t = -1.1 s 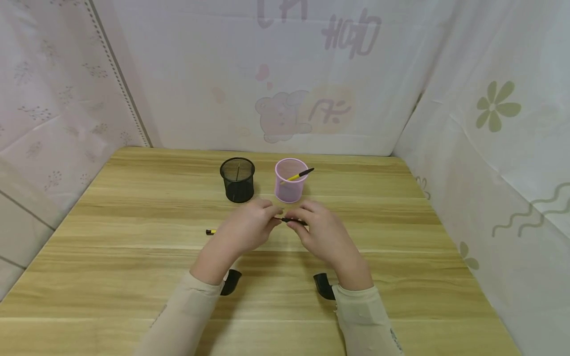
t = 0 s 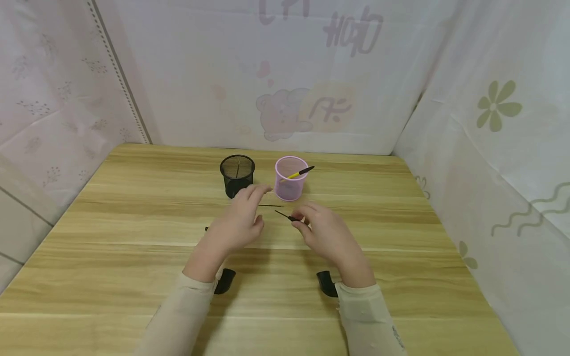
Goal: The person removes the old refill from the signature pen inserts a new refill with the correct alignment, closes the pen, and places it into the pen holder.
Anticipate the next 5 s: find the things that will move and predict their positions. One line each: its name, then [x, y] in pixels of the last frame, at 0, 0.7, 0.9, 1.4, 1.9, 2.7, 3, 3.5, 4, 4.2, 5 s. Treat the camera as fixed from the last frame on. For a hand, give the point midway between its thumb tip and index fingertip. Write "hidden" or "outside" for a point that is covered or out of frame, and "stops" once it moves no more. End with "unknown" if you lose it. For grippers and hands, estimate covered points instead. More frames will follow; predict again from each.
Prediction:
yellow pen barrel: [225, 231] [233, 233] [235, 231] [246, 216] [245, 211] [250, 217] [252, 219] [255, 221] [257, 221] [258, 221] [261, 223]
black pen grip section: [297, 220] [297, 215] [298, 215] [297, 216] [296, 218] [292, 220] [290, 222] [287, 223] stops
thin pen refill: [282, 215] [289, 205] [290, 205] [285, 208] [279, 214] [273, 219] [272, 221] hidden hidden hidden hidden
left hand: [275, 205] [243, 235] [244, 233] [255, 220] [258, 215] [267, 220] [269, 223] [272, 225] stops

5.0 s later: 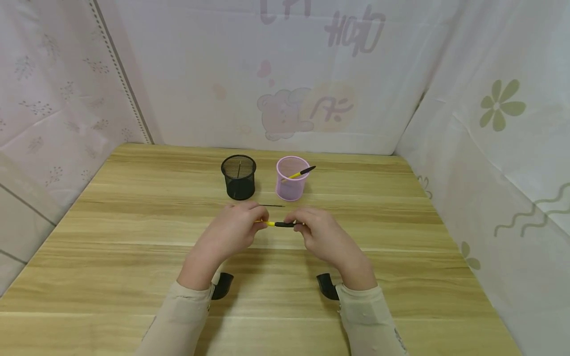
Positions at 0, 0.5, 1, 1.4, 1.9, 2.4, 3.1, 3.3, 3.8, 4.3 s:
yellow pen barrel: [263, 223] [259, 221] [255, 218] stops

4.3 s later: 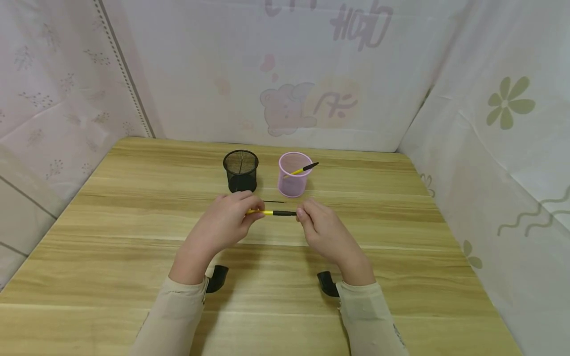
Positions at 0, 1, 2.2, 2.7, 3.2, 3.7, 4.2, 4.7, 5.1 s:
black pen grip section: [286, 213] [286, 212] [286, 213] [288, 215] [290, 214] [298, 211] [295, 212] [295, 214] [296, 208]
left hand: [273, 215] [273, 215] [275, 213] [275, 216] [272, 215] [266, 214] stops

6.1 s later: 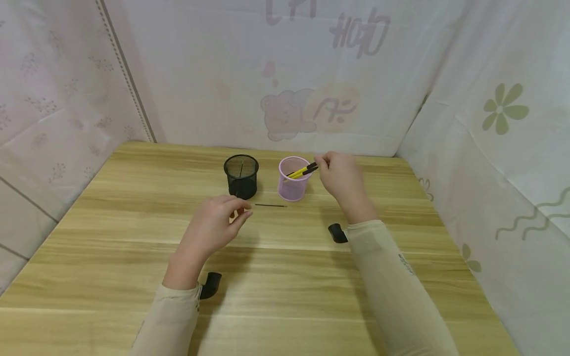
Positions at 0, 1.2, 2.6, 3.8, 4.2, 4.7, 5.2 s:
yellow pen barrel: [297, 176] [294, 177] [300, 155] [262, 203] [260, 204] [261, 209] [266, 209]
black pen grip section with refill: [311, 171] [306, 172] [321, 151] [291, 205] [289, 205] [290, 210] [296, 212]
right hand: [328, 163] [321, 175] [337, 151] [305, 206] [304, 209] [306, 213] [311, 217]

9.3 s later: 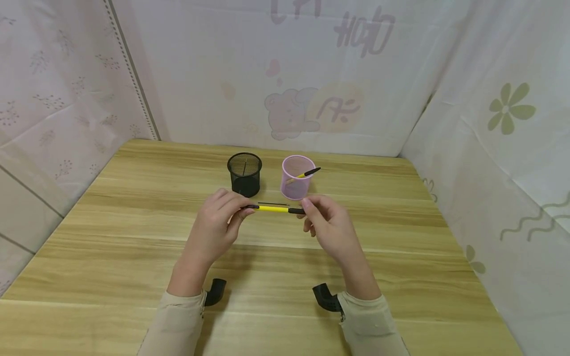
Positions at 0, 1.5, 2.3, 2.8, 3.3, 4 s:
yellow pen barrel: [268, 208] [264, 205] [264, 205] [255, 200] [249, 197] [231, 189]
black pen grip section with refill: [298, 211] [295, 210] [295, 210] [302, 205] [307, 202] [309, 202]
left hand: [265, 210] [261, 204] [260, 204] [251, 200] [245, 198] [245, 200]
right hand: [310, 205] [307, 211] [309, 213] [316, 209] [321, 207] [322, 206]

